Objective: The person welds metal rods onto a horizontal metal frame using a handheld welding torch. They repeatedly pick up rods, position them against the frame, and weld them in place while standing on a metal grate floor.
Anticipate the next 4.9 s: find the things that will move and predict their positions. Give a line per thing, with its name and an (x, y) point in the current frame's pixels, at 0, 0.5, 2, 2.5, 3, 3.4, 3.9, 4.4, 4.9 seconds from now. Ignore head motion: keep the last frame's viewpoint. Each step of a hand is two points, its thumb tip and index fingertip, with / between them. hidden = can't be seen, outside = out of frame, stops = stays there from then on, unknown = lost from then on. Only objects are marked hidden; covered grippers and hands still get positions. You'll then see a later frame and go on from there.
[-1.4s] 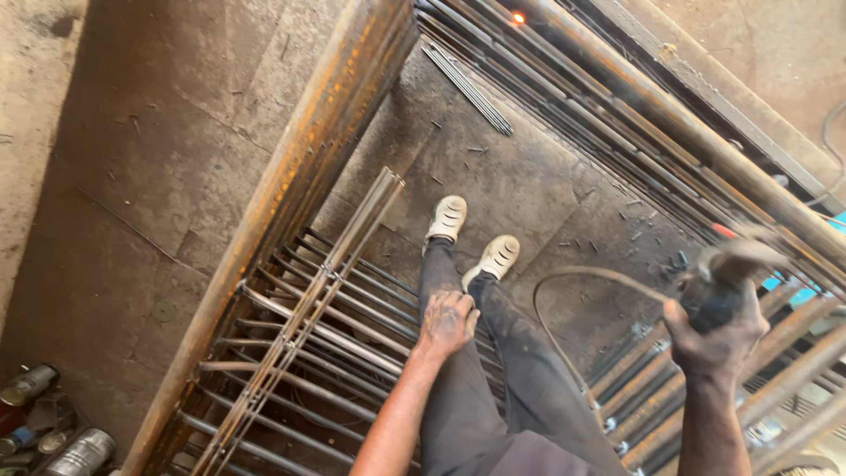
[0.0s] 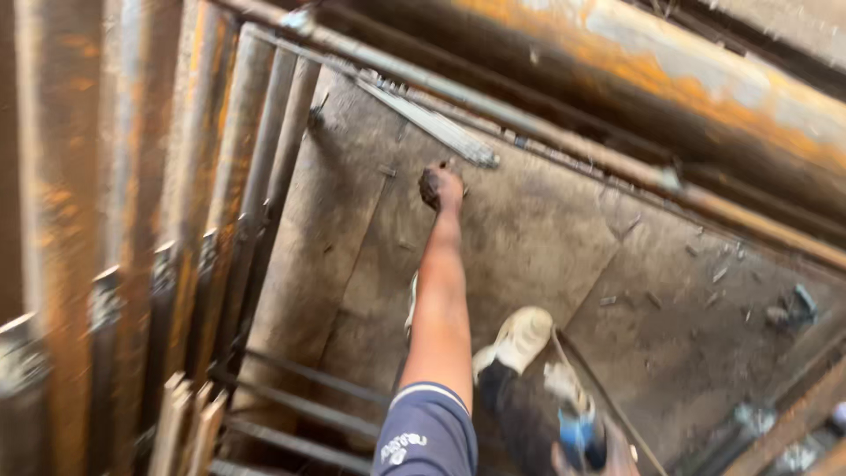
blue-handled welding electrode holder with cable: (576, 423) (581, 409) outside outside hidden hidden outside outside outside
left hand: (454, 157)/(441, 168) (450, 146)/(444, 151) outside unknown
right hand: (561, 425)/(604, 400) (565, 411)/(610, 383) outside outside unknown

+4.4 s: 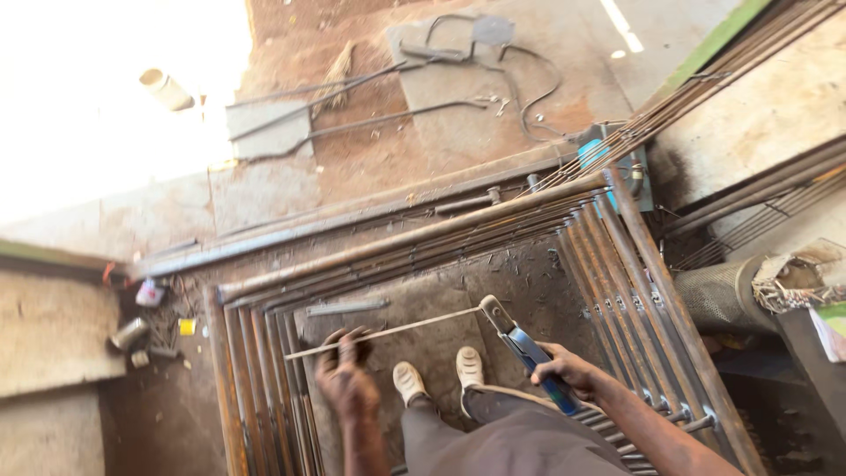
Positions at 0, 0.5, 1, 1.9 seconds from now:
blue-handled welding electrode holder with cable: (526, 352) (561, 333) (561, 283) (494, 212)
thin grey welding electrode: (386, 332) (443, 284) (431, 261) (410, 223)
left hand: (345, 339)/(345, 331) (260, 405)/(254, 404) outside (352, 467)/(325, 473)
right hand: (536, 380)/(523, 362) (559, 361)/(556, 339) (553, 299)/(555, 294) (502, 233)/(505, 228)

